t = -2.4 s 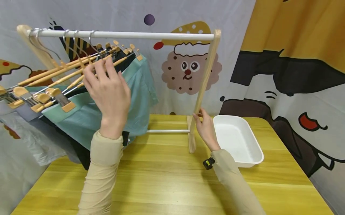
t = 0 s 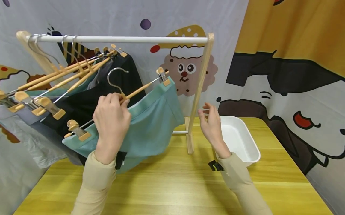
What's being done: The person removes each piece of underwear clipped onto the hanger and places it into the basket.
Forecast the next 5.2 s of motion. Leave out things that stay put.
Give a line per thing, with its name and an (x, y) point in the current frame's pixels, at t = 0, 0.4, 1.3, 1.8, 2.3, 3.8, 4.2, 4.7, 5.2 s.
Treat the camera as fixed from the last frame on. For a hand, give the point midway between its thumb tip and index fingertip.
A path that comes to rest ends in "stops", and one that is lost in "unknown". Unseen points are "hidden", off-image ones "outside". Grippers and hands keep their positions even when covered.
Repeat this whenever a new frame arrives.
teal underwear: (141, 131) (151, 140) (165, 147) (167, 148) (170, 148) (173, 149) (172, 149) (172, 149) (158, 168)
wooden clip hanger: (126, 99) (141, 111) (156, 118) (159, 120) (160, 121) (162, 120) stops
left hand: (124, 98) (140, 112) (156, 120) (159, 122) (161, 123) (164, 122) stops

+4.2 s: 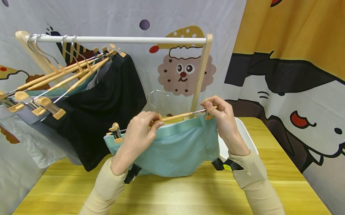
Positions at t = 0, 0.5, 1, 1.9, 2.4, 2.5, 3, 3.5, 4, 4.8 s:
teal underwear: (171, 148) (171, 148) (157, 168) (154, 167) (152, 166) (151, 166) (150, 164) (150, 163) (150, 163) (151, 177)
wooden clip hanger: (161, 120) (161, 120) (162, 121) (169, 124) (172, 124) (174, 124) (178, 122) stops
left hand: (163, 122) (163, 122) (164, 123) (171, 126) (169, 123) (164, 121) (138, 114) (139, 118) stops
right hand: (205, 104) (205, 103) (205, 104) (180, 117) (185, 122) (185, 122) (191, 120) stops

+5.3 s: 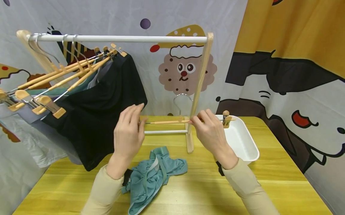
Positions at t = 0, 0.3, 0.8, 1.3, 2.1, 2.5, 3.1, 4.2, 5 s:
teal underwear: (151, 176) (151, 176) (151, 176) (149, 182) (154, 179) (165, 169) (206, 139) (242, 145) (242, 145)
wooden clip hanger: (180, 122) (177, 123) (176, 123) (174, 122) (171, 122) (170, 122) (167, 120) (162, 121) (161, 120)
left hand: (146, 112) (167, 122) (167, 124) (164, 124) (162, 124) (161, 123) (159, 122) (154, 122) (152, 122)
right hand: (192, 120) (189, 122) (186, 121) (147, 162) (156, 170) (172, 156) (218, 128) (228, 115) (197, 101)

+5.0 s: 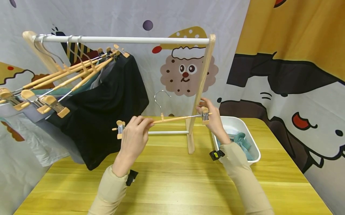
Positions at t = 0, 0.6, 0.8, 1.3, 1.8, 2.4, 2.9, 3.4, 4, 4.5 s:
wooden clip hanger: (163, 121) (161, 120) (158, 116) (148, 106) (152, 90) (165, 69) (176, 70) (179, 71) (184, 75) (181, 75)
left hand: (154, 123) (152, 121) (149, 118) (137, 106) (140, 89) (152, 69) (164, 72) (169, 74) (179, 78) (169, 79)

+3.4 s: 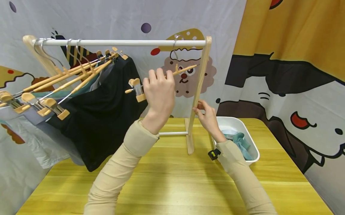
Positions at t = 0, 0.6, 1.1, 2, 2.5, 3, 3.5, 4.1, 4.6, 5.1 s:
black underwear: (100, 112) (100, 112) (100, 112) (100, 112) (113, 111) (113, 110) (114, 107) (114, 106) (118, 110) (119, 111)
wooden clip hanger: (94, 75) (94, 75) (94, 75) (94, 75) (94, 76) (94, 72) (93, 69) (93, 68) (98, 75) (99, 76)
left hand: (167, 76) (176, 79) (166, 80) (85, 70) (83, 83) (83, 78) (80, 74) (82, 71) (90, 75) (92, 75)

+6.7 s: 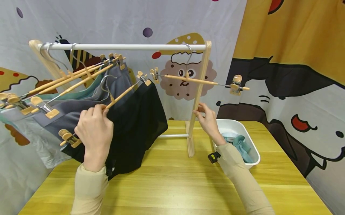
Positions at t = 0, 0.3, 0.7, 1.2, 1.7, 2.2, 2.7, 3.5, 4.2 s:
black underwear: (127, 131) (128, 137) (141, 141) (151, 146) (159, 148) stops
wooden clip hanger: (113, 103) (119, 109) (135, 116) (147, 121) (152, 125) (155, 126) stops
left hand: (103, 108) (110, 113) (126, 120) (138, 124) (142, 127) (145, 128) stops

